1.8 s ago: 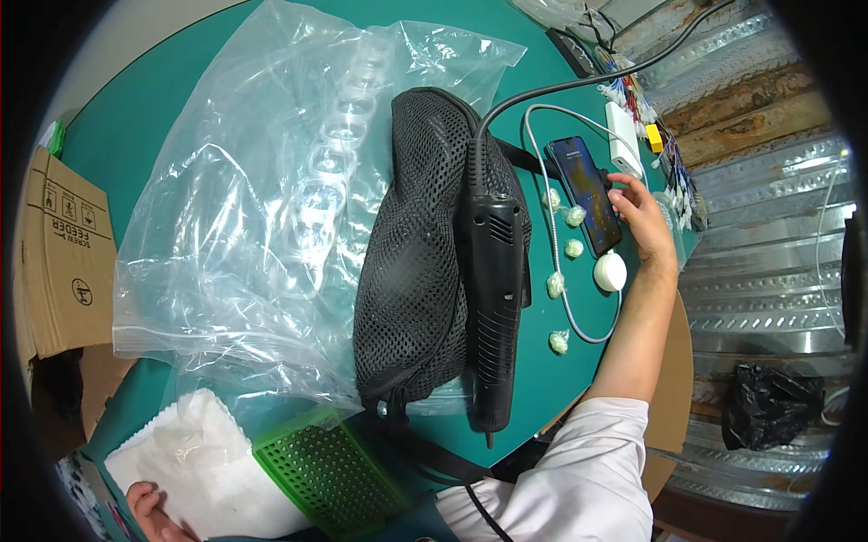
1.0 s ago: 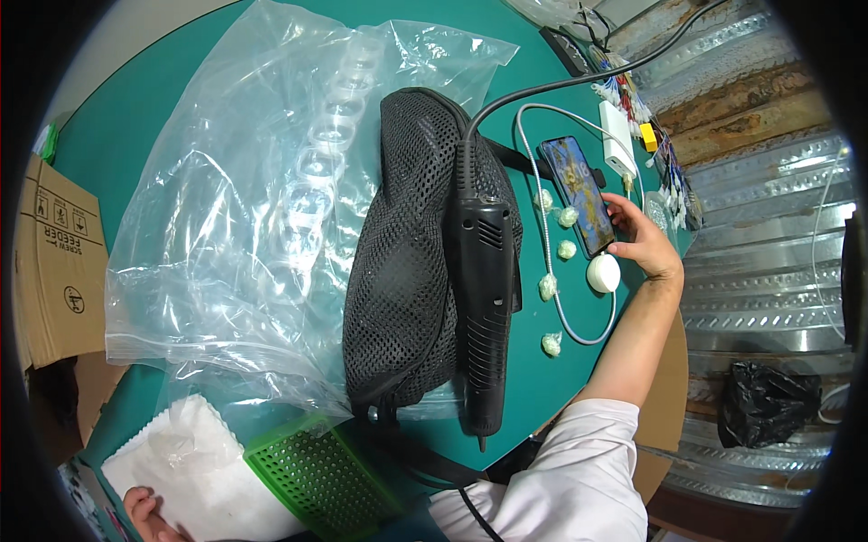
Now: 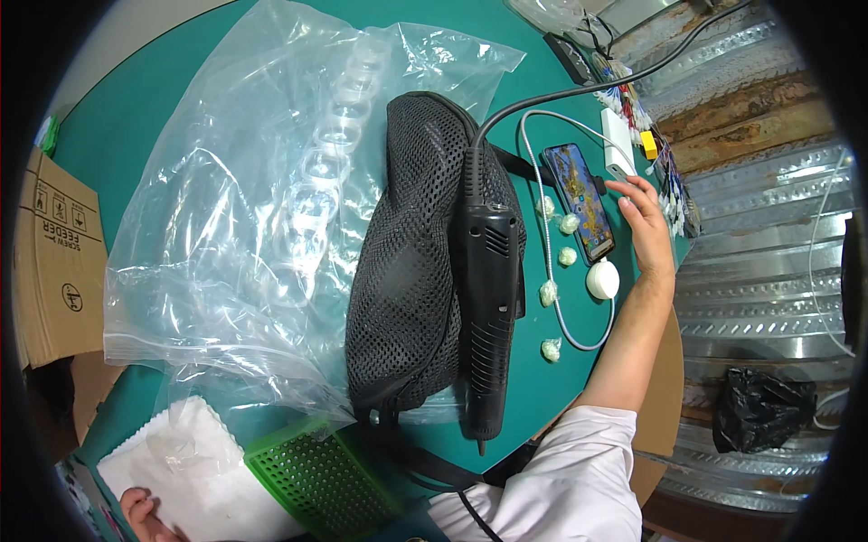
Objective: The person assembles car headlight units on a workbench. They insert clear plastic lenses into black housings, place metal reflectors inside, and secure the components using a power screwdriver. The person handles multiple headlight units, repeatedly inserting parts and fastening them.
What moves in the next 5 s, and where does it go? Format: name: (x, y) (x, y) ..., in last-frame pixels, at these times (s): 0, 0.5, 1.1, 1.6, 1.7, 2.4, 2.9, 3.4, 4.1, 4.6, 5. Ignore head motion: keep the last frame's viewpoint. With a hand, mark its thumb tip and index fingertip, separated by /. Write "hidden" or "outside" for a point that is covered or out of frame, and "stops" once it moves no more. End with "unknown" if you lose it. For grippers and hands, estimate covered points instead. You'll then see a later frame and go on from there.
right hand: (616, 202)/(607, 183) (596, 186)/(598, 156) (616, 179)/(604, 162) (603, 190)/(589, 181) (602, 190)/(592, 182) (599, 192)/(585, 178) (600, 193)/(583, 183) (611, 189)/(596, 186) (604, 181)/(585, 177) (608, 186)/(592, 183) (680, 349)/(677, 335)

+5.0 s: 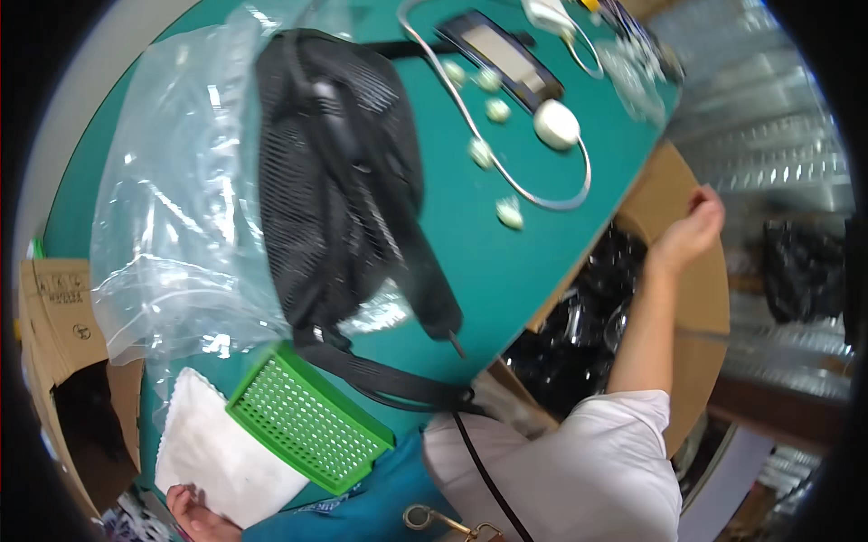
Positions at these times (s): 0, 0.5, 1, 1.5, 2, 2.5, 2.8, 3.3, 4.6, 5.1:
black headlight housing: hidden hidden hidden hidden (733, 236) outside (224, 517) (207, 502) stops
black headlight housing: hidden hidden hidden hidden hidden (191, 518) (205, 466) (240, 488) stops
left hand: (186, 519)/(176, 491) (159, 503)/(156, 482) (183, 531)/(178, 511) outside/(199, 514) outside/(229, 522) outside/(176, 512) (218, 536)/(198, 486) (192, 521)/(158, 503) outside/(183, 538) outside/(183, 538)
right hand: (699, 203)/(692, 188) (491, 344)/(499, 343) (496, 364)/(509, 337) (523, 346)/(521, 330) (748, 245)/(748, 218) (194, 527)/(147, 509) (306, 504)/(290, 494) (559, 40)/(558, 10) (520, 80)/(528, 59) (507, 64)/(525, 57)

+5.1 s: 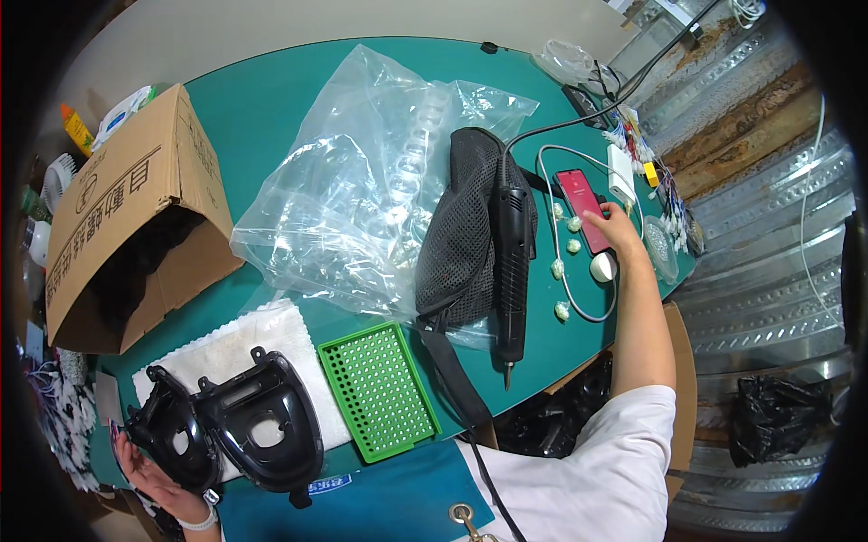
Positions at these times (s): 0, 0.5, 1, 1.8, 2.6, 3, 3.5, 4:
right hand: (583, 212)/(595, 210) (603, 213)/(605, 216) (592, 212)/(599, 214) (594, 221)/(600, 212) (598, 227)/(600, 209) (595, 219)/(600, 209) (588, 213)/(599, 208) (569, 451)/(565, 400)

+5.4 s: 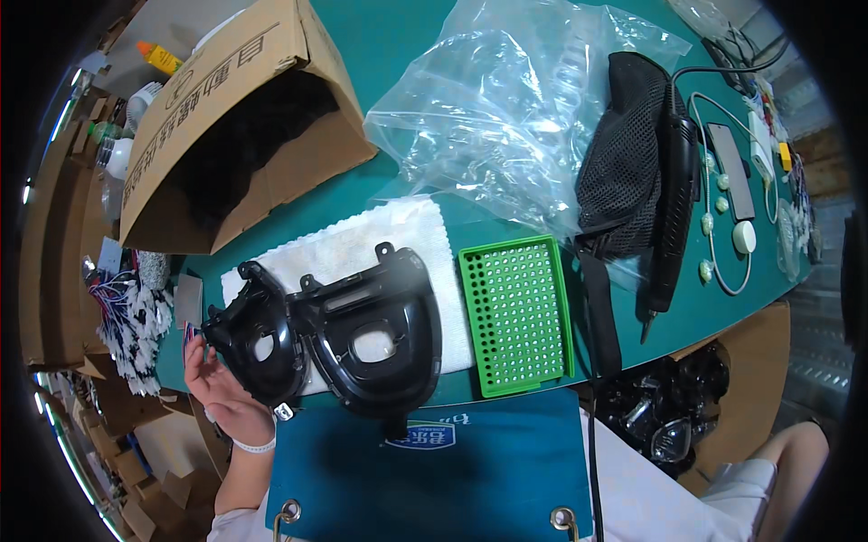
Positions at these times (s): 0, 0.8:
black headlight housing: (258, 339) (277, 335)
left hand: (203, 410)/(191, 346) (283, 350)/(267, 316)
right hand: (618, 484)/(620, 464) (607, 213)/(605, 199)

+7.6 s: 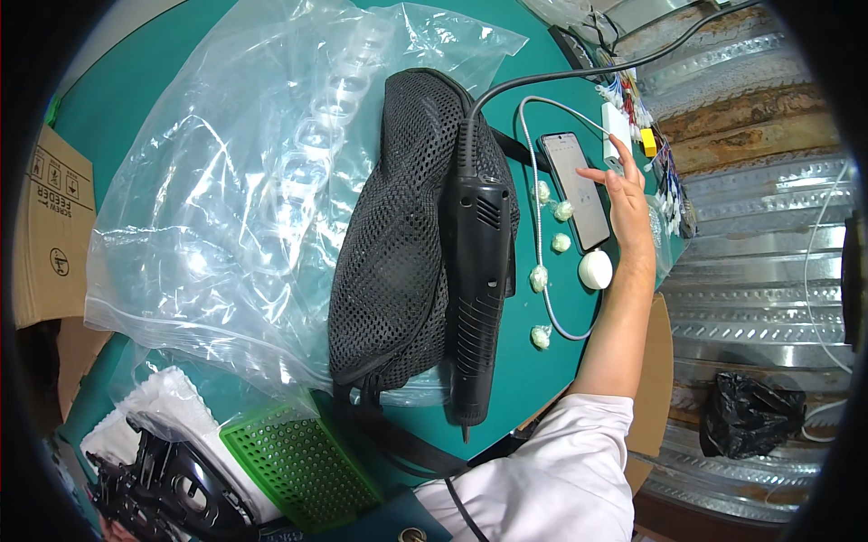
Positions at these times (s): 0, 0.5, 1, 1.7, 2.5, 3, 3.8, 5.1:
black headlight housing: hidden hidden (138, 512) (165, 539) stops
large clear plastic bag of lenses: (237, 190) (237, 190) (237, 190) (267, 129) (290, 131) (265, 148) (296, 136) (336, 92)
right hand: (606, 170)/(582, 166) (616, 164)/(589, 154) (622, 165)/(598, 152) (275, 309)/(223, 204) (619, 192)/(620, 181) (570, 153)/(563, 138) (452, 527)/(423, 517) (324, 199)/(306, 194)

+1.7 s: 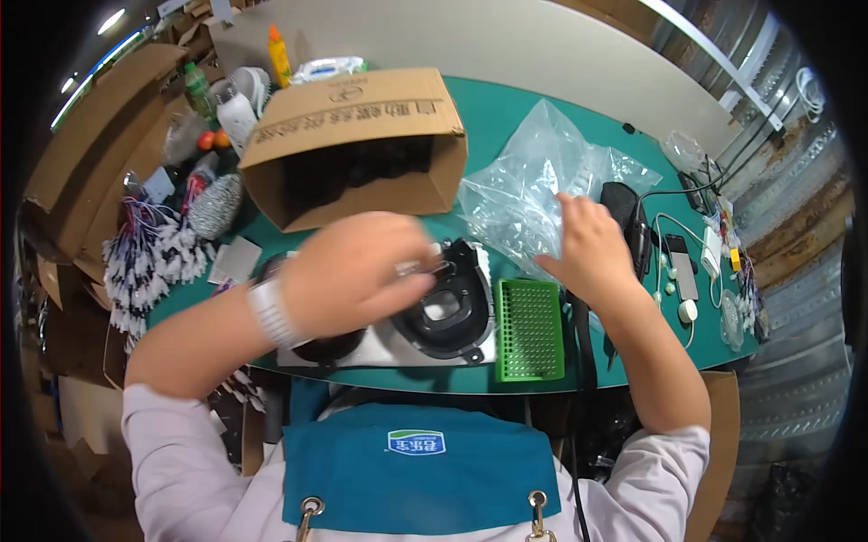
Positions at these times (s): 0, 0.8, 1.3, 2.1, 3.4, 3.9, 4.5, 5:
large clear plastic bag of lenses: (532, 190) (528, 201) (506, 205) (526, 207) (563, 188) (571, 193) (566, 193) (569, 186)
left hand: (419, 282)/(417, 263) (543, 248)/(530, 233) (530, 247)/(505, 233) (539, 238)/(532, 229) (528, 284)/(532, 259) (555, 295)/(545, 276) (549, 296)/(539, 276) (549, 288)/(536, 273)
right hand: (550, 246)/(563, 193) (704, 277)/(706, 272) (682, 260)/(679, 251) (617, 328)/(609, 309) (564, 229)/(553, 226) (571, 237)/(571, 226) (554, 233)/(558, 214) (560, 249)/(568, 237)

